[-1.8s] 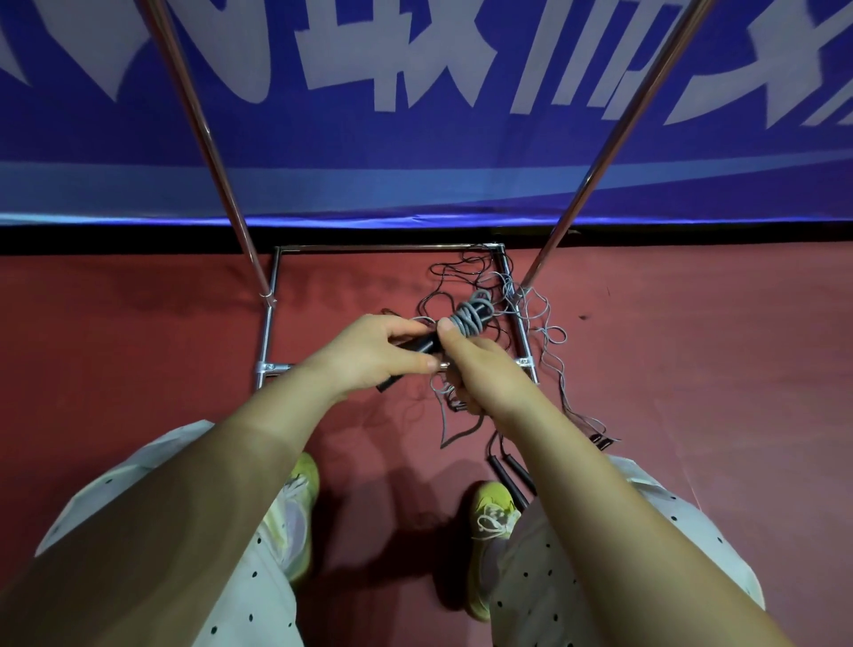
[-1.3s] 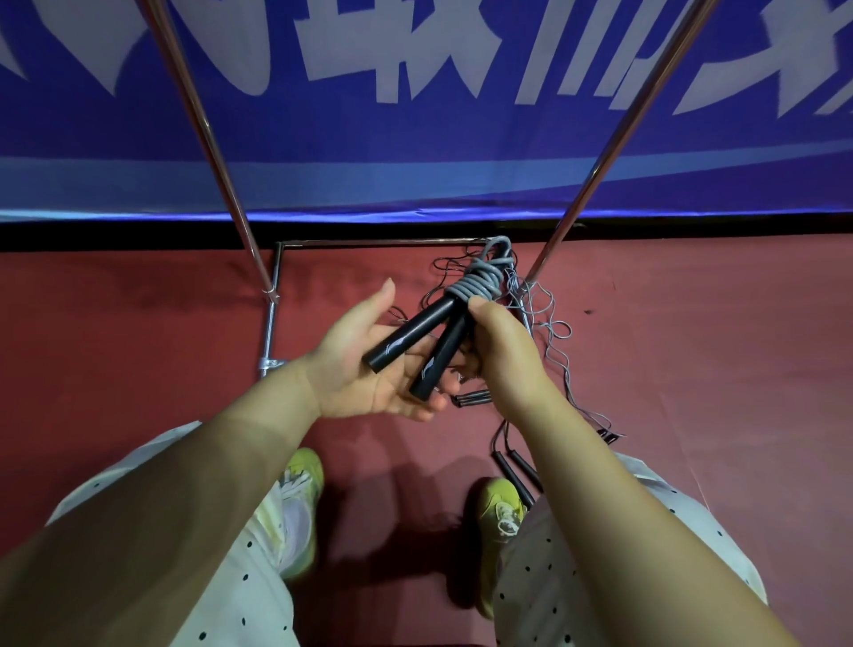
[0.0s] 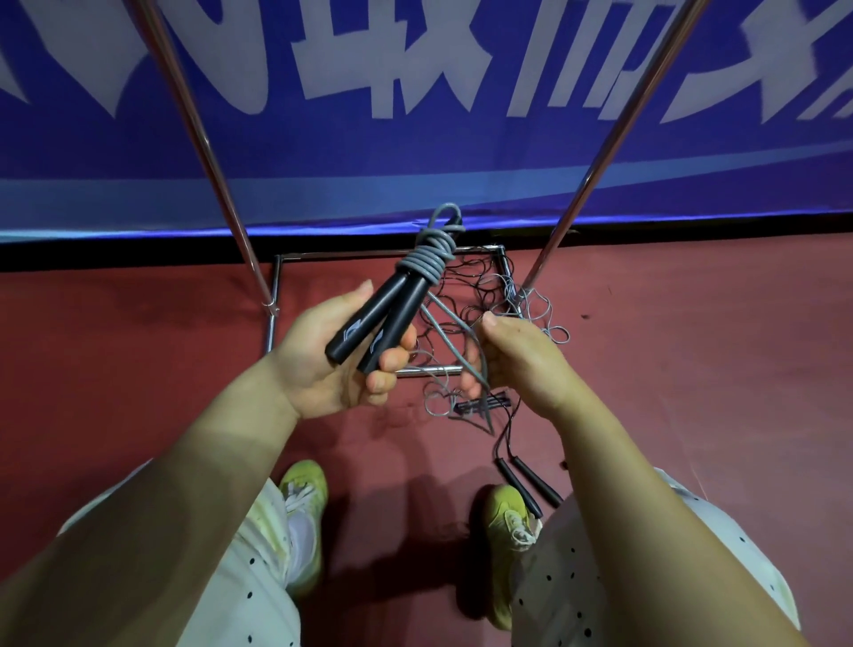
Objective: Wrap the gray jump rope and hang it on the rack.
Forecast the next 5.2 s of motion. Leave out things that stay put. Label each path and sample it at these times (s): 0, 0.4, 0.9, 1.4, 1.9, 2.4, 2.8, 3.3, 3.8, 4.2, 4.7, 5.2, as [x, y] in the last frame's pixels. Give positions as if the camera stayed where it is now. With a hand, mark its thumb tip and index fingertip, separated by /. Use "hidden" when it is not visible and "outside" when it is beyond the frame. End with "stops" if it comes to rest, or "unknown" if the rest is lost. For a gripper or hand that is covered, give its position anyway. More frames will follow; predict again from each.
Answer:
gray jump rope with black handles: [413, 277] [398, 281] [440, 303] [444, 297] [444, 306] [443, 323] [446, 310] [435, 294] [416, 270] [444, 308] [452, 296] [453, 308]
left hand: [377, 281]/[413, 344] [367, 283]/[399, 339] [417, 310]/[414, 342] [438, 334]/[418, 304] [421, 316]/[453, 327] [430, 311]/[462, 359] [428, 313]/[444, 352] [416, 293]/[430, 333] [394, 276]/[415, 306] [437, 334]/[432, 316] [429, 291]/[455, 341] [432, 309]/[436, 360]
right hand: [476, 315]/[465, 360] [455, 321]/[454, 359] [477, 294]/[441, 348] [456, 293]/[445, 339] [461, 292]/[468, 346] [451, 313]/[469, 352] [462, 302]/[468, 352] [454, 342]/[463, 359] [438, 330]/[431, 348] [454, 306]/[442, 343] [466, 294]/[466, 338] [457, 311]/[454, 343]

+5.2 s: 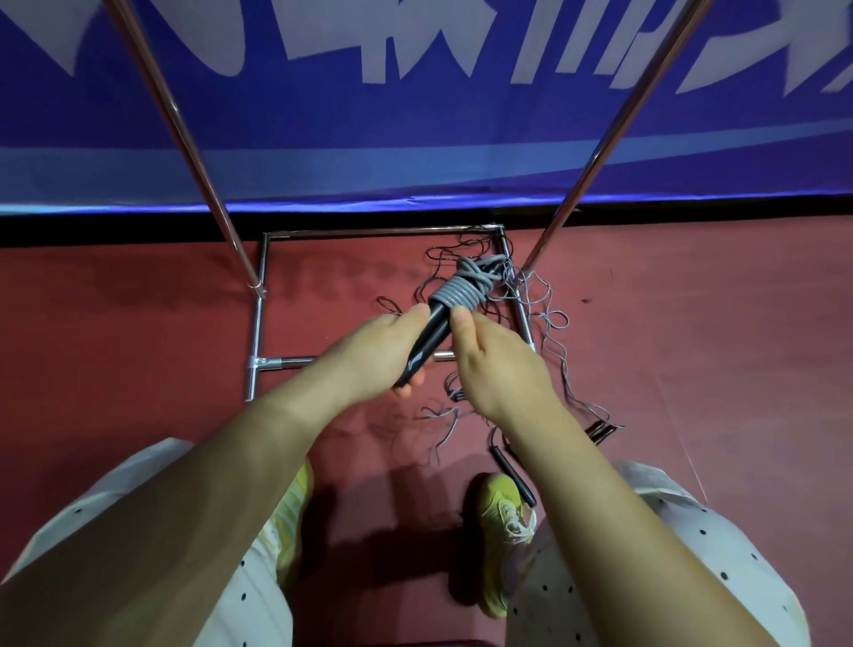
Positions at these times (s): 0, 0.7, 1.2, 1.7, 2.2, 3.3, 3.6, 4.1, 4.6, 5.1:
gray jump rope with black handles: [449, 302] [413, 284] [438, 295] [432, 299] [412, 266] [438, 292] [445, 274] [411, 265] [410, 280] [429, 294]
left hand: [426, 303]/[429, 359] [392, 284]/[399, 327] [436, 338]/[408, 316] [412, 296]/[465, 331] [382, 272]/[408, 295] [433, 331]/[422, 301] [412, 278]/[444, 343] [382, 268]/[412, 334] [401, 292]/[387, 314] [428, 341]/[392, 319]
right hand: [453, 306]/[450, 339] [431, 334]/[449, 360] [439, 299]/[438, 346] [437, 300]/[455, 342] [460, 306]/[433, 359] [432, 293]/[446, 345] [452, 283]/[453, 335] [464, 295]/[447, 360] [436, 298]/[398, 339] [421, 301]/[429, 348]

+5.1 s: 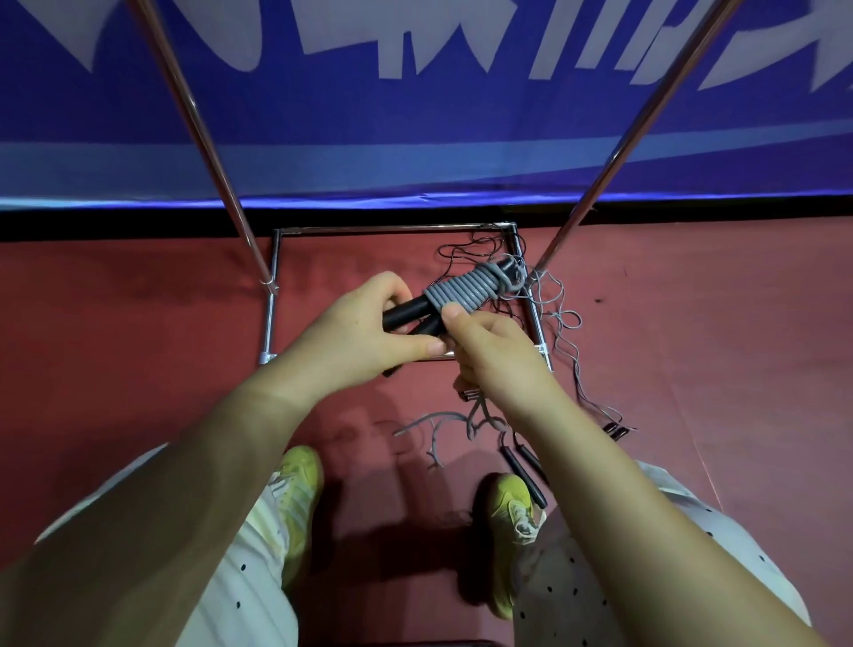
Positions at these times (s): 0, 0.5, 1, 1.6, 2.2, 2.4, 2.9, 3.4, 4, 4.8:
gray jump rope with black handles: [450, 295] [453, 293] [423, 260] [454, 296] [453, 286] [454, 285] [449, 290] [465, 288] [446, 286] [445, 289]
left hand: [449, 343]/[412, 319] [426, 284]/[433, 357] [402, 266]/[401, 308] [440, 344]/[414, 318] [428, 289]/[460, 337] [425, 289]/[443, 321] [428, 304]/[414, 310] [394, 268]/[442, 342] [406, 277]/[432, 341] [411, 293]/[409, 303]
right hand: [442, 302]/[450, 350] [450, 307]/[443, 345] [440, 318]/[421, 337] [443, 304]/[460, 353] [447, 300]/[452, 343] [453, 295]/[468, 355] [449, 296]/[431, 369] [455, 314]/[458, 343] [442, 303]/[455, 360] [441, 297]/[426, 332]

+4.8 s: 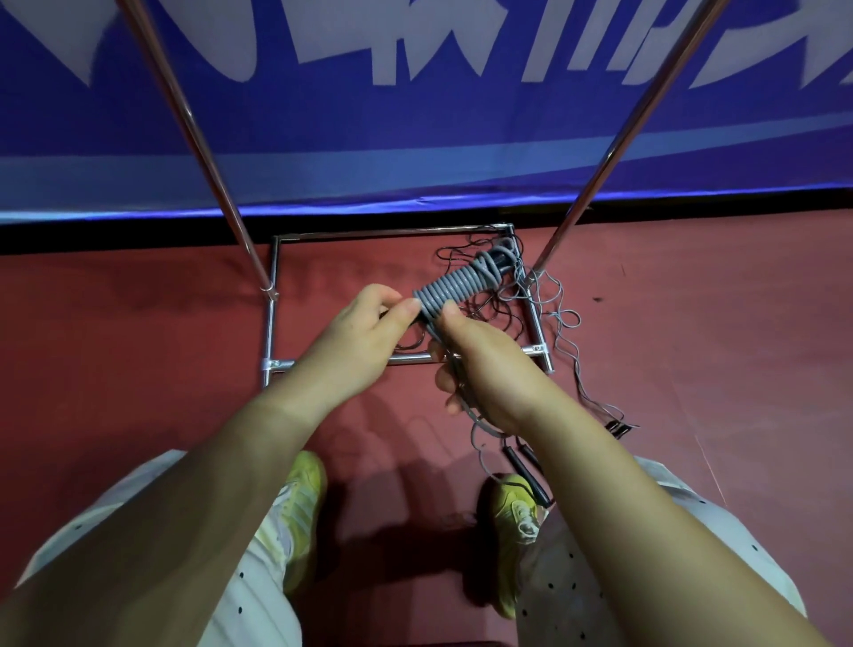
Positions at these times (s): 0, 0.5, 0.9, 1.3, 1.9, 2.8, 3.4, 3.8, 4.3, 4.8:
gray jump rope with black handles: [444, 292] [472, 285] [462, 284] [439, 256] [428, 268] [436, 377] [478, 481] [511, 491] [504, 488] [461, 315]
left hand: [410, 297]/[408, 307] [406, 281]/[460, 365] [418, 284]/[450, 353] [390, 263]/[433, 324] [383, 263]/[420, 327] [429, 359]/[442, 374] [457, 445]/[417, 473] [481, 474]/[457, 490] [464, 484]/[460, 483] [412, 307]/[469, 359]
right hand: [440, 300]/[425, 336] [463, 298]/[460, 330] [462, 281]/[454, 351] [446, 327]/[438, 343] [431, 328]/[457, 349] [441, 389]/[442, 373] [458, 431]/[456, 418] [449, 437]/[459, 415] [441, 411]/[449, 385] [500, 349]/[455, 326]

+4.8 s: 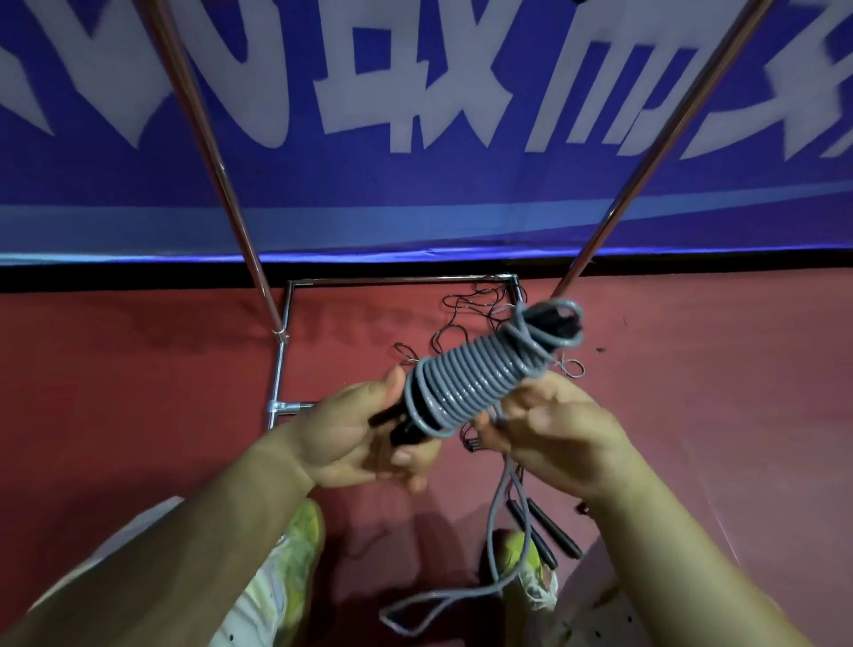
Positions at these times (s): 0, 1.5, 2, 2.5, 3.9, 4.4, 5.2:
gray jump rope with black handles: [469, 378] hidden [475, 368] [473, 368] [460, 354] [459, 367] [454, 378]

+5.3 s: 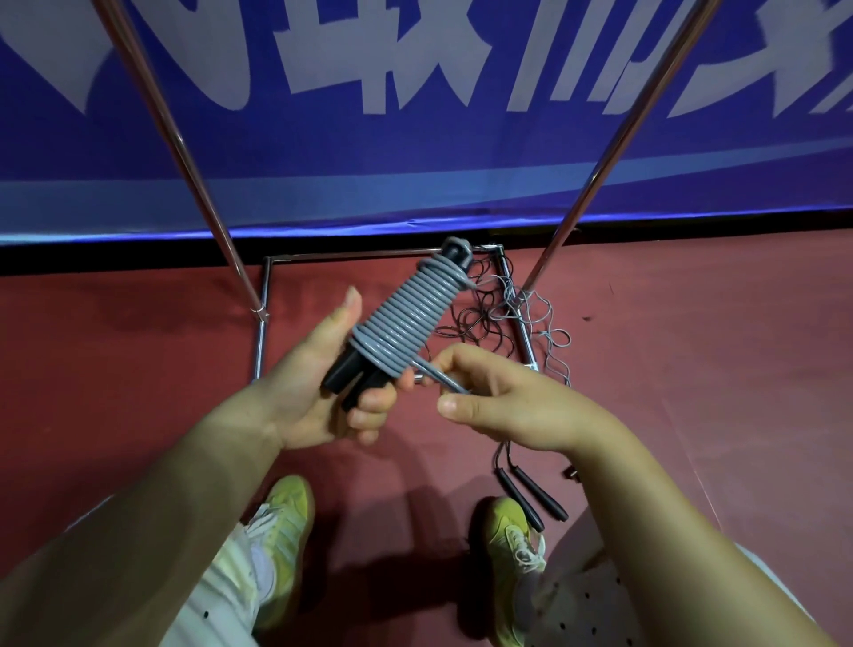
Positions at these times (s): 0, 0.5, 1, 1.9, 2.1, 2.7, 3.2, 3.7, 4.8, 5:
gray jump rope with black handles: [401, 323] [408, 324] [453, 350] [421, 347] [426, 352] [419, 373] [371, 335] [382, 338] [389, 350] [408, 360]
left hand: [356, 289]/[411, 390] [382, 302]/[403, 379] [429, 358]/[429, 321] [413, 384]/[408, 343] [419, 387]/[414, 337] [418, 403]/[434, 384] [377, 338]/[384, 341] [369, 323]/[401, 336] [391, 369]/[401, 355] [413, 410]/[428, 360]
right hand: [434, 406]/[429, 393] [433, 378]/[438, 420] [433, 337]/[436, 402] [424, 398]/[421, 414] [429, 379]/[425, 410] [411, 370]/[419, 409] [457, 369]/[466, 332] [449, 361]/[438, 349] [422, 383]/[420, 417] [422, 379]/[420, 406]

